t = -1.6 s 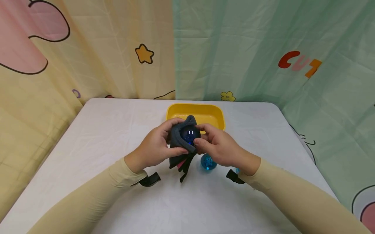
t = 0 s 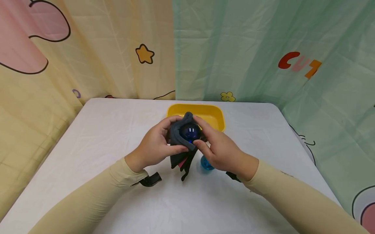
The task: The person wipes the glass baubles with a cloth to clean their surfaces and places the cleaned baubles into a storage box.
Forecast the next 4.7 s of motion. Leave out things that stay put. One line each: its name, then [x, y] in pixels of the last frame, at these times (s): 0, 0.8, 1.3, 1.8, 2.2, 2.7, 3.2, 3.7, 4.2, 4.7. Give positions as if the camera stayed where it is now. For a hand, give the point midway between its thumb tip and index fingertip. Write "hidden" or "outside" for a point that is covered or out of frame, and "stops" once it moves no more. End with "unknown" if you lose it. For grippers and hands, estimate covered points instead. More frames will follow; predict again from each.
dark grey cleaning cloth: [179, 140] [177, 139] [178, 141] [176, 140] [174, 137] [161, 136] [157, 137] [159, 139] stops
dark blue glass bauble: [190, 133] [189, 133] [189, 134] [189, 133] [190, 128] [197, 107] [186, 108] [185, 117] [184, 120] [186, 120]
left hand: [184, 134] [183, 134] [183, 135] [182, 133] [176, 129] [157, 127] [153, 130] [155, 131] [156, 133] [158, 133]
right hand: [191, 132] [190, 135] [191, 134] [190, 134] [190, 129] [196, 107] [183, 109] [182, 117] stops

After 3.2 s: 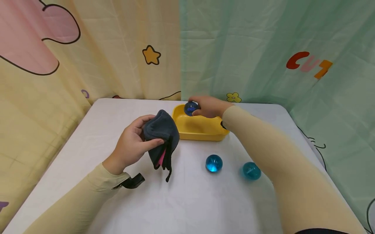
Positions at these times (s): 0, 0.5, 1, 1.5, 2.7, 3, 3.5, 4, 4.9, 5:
dark grey cleaning cloth: [162, 137] [164, 139] [164, 140] [167, 140] [171, 141] [172, 142] [172, 142] [175, 142] [181, 146] [181, 146]
dark blue glass bauble: [192, 109] [190, 118] stops
turquoise glass bauble: [214, 164] [214, 164] [214, 164] [214, 164] [214, 164] [214, 163] [213, 162] [208, 147] [195, 138] [195, 138]
left hand: [158, 130] [161, 132] [162, 133] [164, 133] [168, 135] [169, 136] [169, 136] [173, 136] [186, 139] [187, 139]
right hand: [189, 110] [187, 118] [187, 120] [189, 117] [213, 167] [212, 166] [212, 163] [206, 150] [194, 141] [194, 140]

